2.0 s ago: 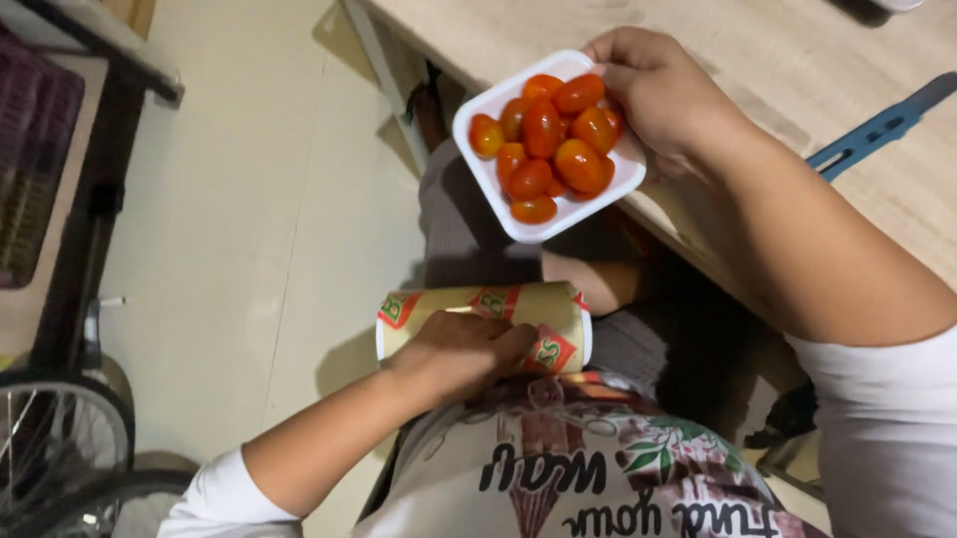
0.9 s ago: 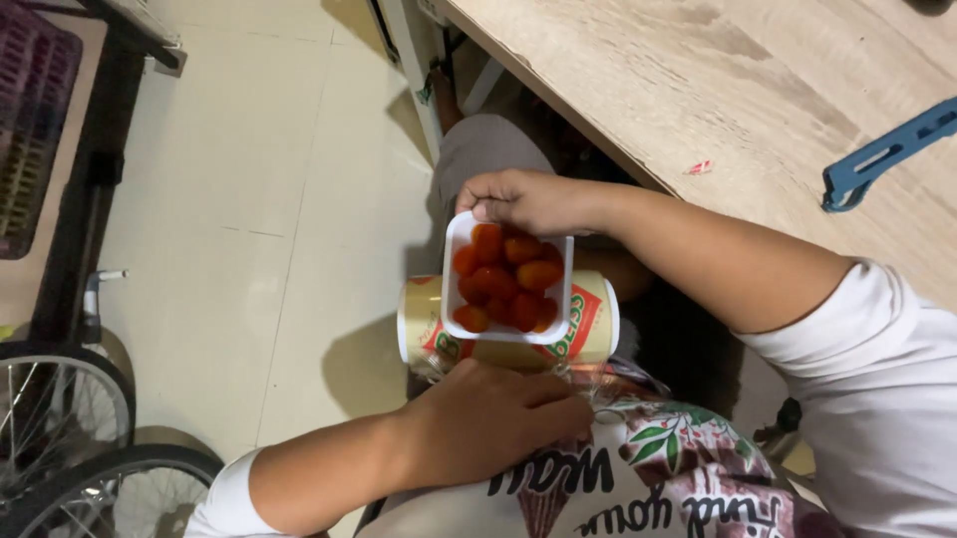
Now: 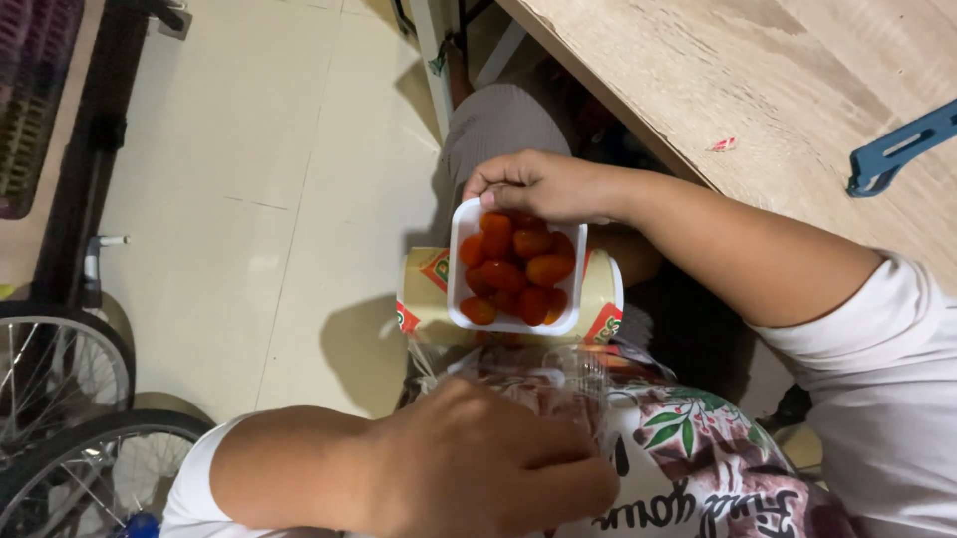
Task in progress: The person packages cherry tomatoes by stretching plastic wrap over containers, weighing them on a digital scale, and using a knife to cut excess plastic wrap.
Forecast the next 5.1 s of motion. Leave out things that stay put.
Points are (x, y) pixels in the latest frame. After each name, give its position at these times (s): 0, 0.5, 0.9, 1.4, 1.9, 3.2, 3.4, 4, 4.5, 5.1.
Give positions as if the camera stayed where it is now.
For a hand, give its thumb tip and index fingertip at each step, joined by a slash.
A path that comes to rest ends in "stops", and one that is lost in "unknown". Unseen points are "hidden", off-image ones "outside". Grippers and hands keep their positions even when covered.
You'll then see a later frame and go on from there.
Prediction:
white foam tray of cherry tomatoes: (517, 266) (519, 264) (516, 282) (521, 295) (520, 290) (525, 299) (527, 300) stops
left hand: (561, 493)/(563, 487) (572, 501)/(574, 505) (577, 478)/(566, 494) (531, 208)/(535, 195) (546, 185)/(535, 186) (549, 196)/(546, 200) (547, 210)/(545, 211) (473, 252)/(478, 246) (467, 292)/(470, 281) (471, 281)/(472, 279)
right hand: (485, 201)/(472, 214) (485, 196)/(475, 213) (474, 217)/(472, 235) (507, 194)/(501, 223) (569, 184)/(537, 208) (555, 231)/(557, 241) (561, 216)/(576, 250) stops

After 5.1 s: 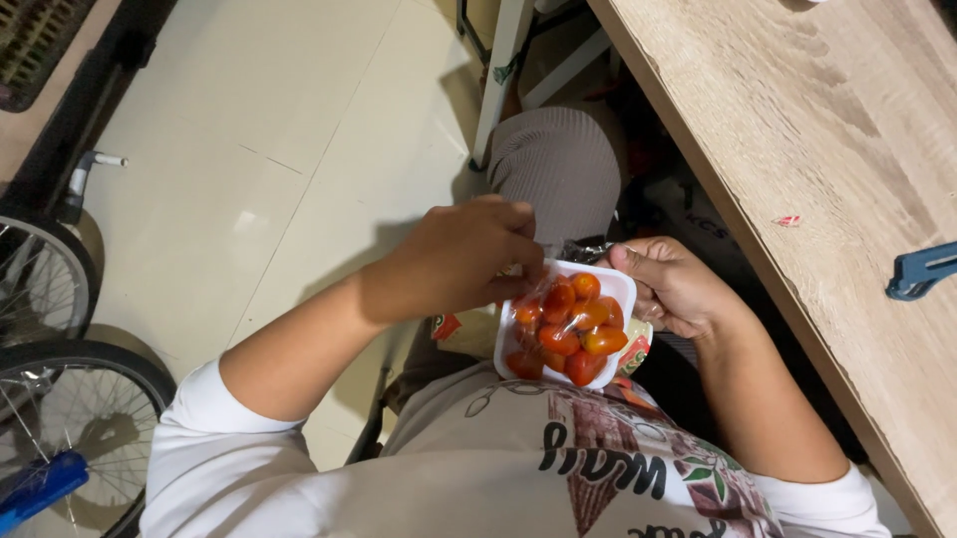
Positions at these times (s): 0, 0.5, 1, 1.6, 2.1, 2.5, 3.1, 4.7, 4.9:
left hand: (522, 290)/(522, 289) (509, 243)/(521, 236) (510, 238)/(513, 239) (523, 233)/(516, 190) (549, 230)/(550, 243) (558, 256)/(546, 259) (560, 225)/(557, 232) unknown

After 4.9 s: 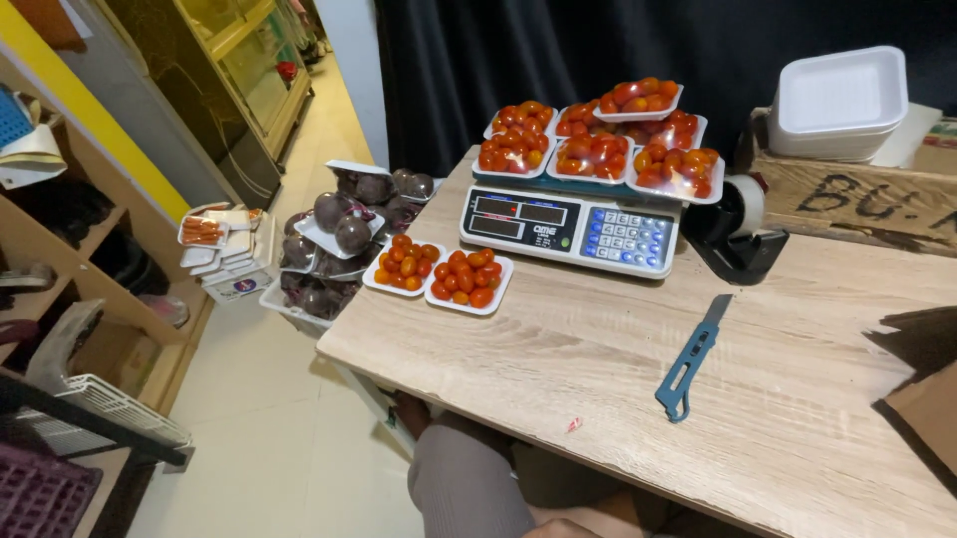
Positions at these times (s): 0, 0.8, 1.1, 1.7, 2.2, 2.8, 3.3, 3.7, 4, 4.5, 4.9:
white foam tray of cherry tomatoes: hidden outside outside outside outside outside (578, 427) (591, 445) (595, 447) (597, 438) (597, 420)
roll of plastic wrap: outside outside outside outside outside (520, 529) (589, 341) (594, 338) (598, 328) stops

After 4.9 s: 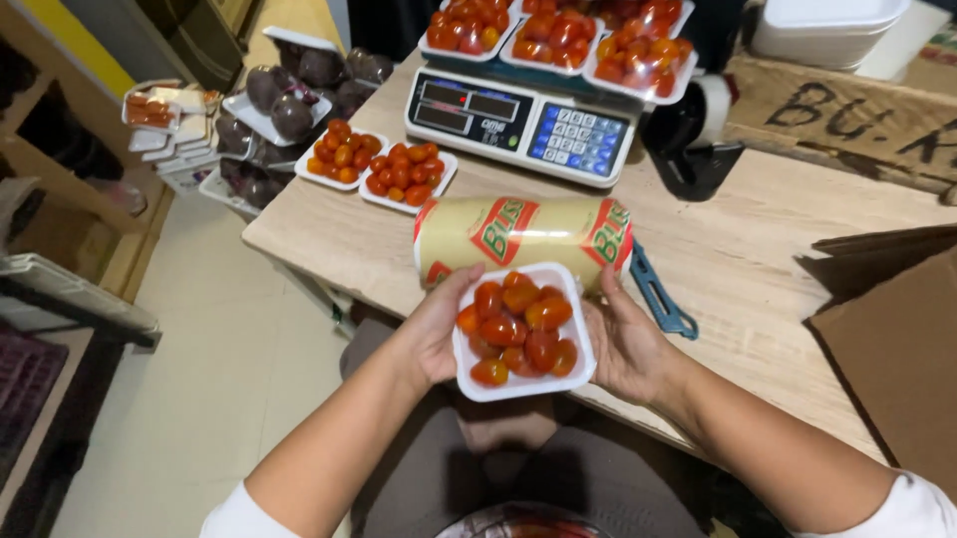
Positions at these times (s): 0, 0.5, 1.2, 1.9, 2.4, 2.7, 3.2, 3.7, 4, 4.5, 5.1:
white foam tray of cherry tomatoes: (520, 330) (521, 352) (534, 357) (549, 341) (550, 342) (543, 340) (536, 349) (536, 340) (536, 342) (537, 352) (541, 352)
blue utility knife: (652, 287) (652, 287) (652, 287) (652, 287) (652, 287) (650, 286) (725, 233) (717, 203) (722, 204) (632, 239) (623, 258)
left hand: (494, 256)/(534, 289) (501, 279)/(535, 316) (509, 291)/(508, 312) (478, 272)/(532, 306) (515, 278)/(543, 279) (518, 284)/(537, 284) (509, 289)/(534, 284) (510, 280)/(535, 274) (509, 284)/(534, 274) (511, 293)/(532, 281) (512, 292)/(536, 278)
right hand: (608, 257)/(528, 301) (598, 253)/(535, 279) (565, 296)/(540, 284) (572, 287)/(547, 278) (570, 284)/(545, 279) (632, 263)/(646, 250) (712, 217)/(695, 216) (706, 207)/(714, 209) (712, 235)/(727, 192) (671, 274)/(640, 240) (670, 254)/(639, 251)

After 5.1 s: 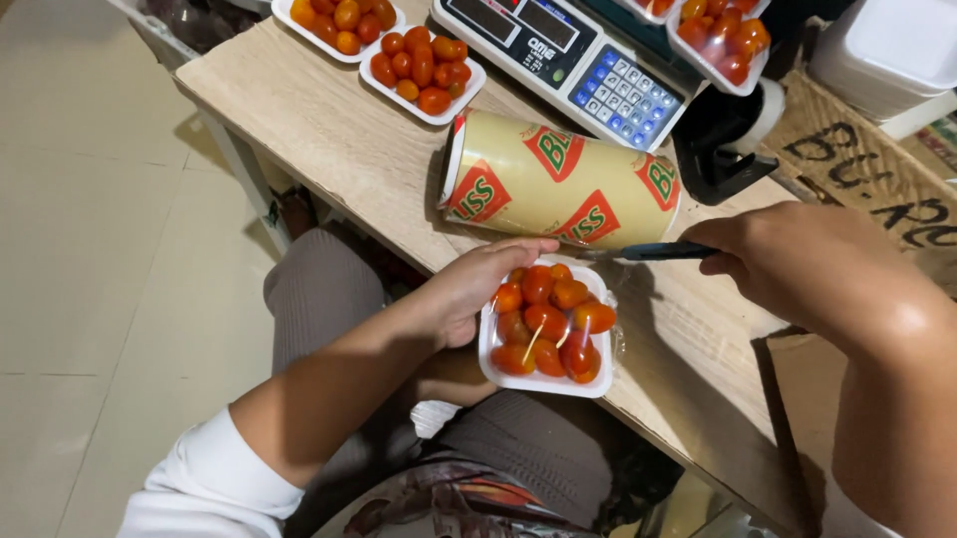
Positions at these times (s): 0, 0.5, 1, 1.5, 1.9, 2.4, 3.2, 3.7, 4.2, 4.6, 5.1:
white foam tray of cherry tomatoes: (547, 326) (539, 320) (583, 245) (594, 236) (578, 234) (525, 337) (534, 331) (534, 338) (516, 323) (509, 317) (532, 293)
roll of plastic wrap: (559, 182) (559, 182) (559, 182) (559, 182) (559, 182) (559, 182) (612, 190) (677, 192) stops
blue utility knife: (673, 251) (734, 275) (656, 322) (619, 315) hidden hidden (671, 299) stops
left hand: (534, 254)/(559, 245) (534, 247)/(556, 244) (553, 186)/(583, 205) (569, 168)/(571, 194) (566, 165)/(586, 188) (501, 240)/(530, 240) (510, 258)/(525, 261) (506, 269)/(525, 268) (467, 255)/(486, 251) (446, 246)/(469, 244) (429, 246)/(477, 217)
right hand: (730, 262)/(688, 248) (794, 276)/(793, 293) (654, 280)/(645, 286) (594, 266)/(589, 289) (553, 237)/(546, 244) (544, 246)/(539, 230) (722, 179)/(748, 165) (620, 189)/(589, 178) (567, 220)/(561, 234) (555, 236)/(558, 240) (584, 211)/(587, 211)

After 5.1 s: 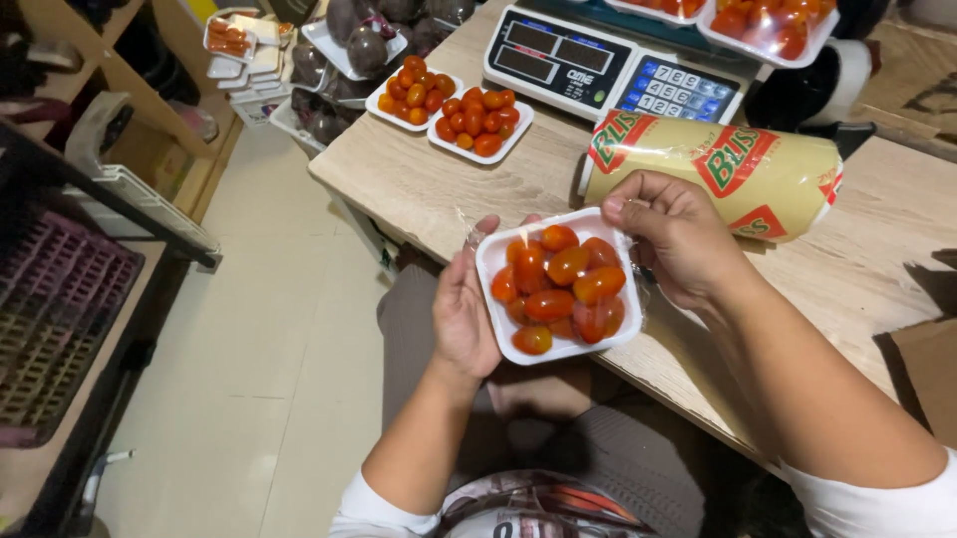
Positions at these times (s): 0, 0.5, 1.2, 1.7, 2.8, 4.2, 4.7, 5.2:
white foam tray of cherry tomatoes: (559, 285) (527, 276) (501, 267) (518, 277) (546, 287) (539, 290) (548, 283) (556, 285)
left hand: (462, 253)/(505, 226) (469, 251)/(520, 229) (446, 255)/(486, 219) (475, 261)/(507, 229) (513, 282)/(529, 236) (466, 286)/(523, 245) (464, 257)/(539, 239) (466, 258)/(528, 245)
right hand: (599, 206)/(605, 206) (606, 208)/(597, 196) (596, 224)/(588, 217) (592, 219)/(587, 221) (622, 190)/(616, 194) (623, 173)/(614, 191) (584, 209)/(580, 226) (575, 233)/(569, 229)

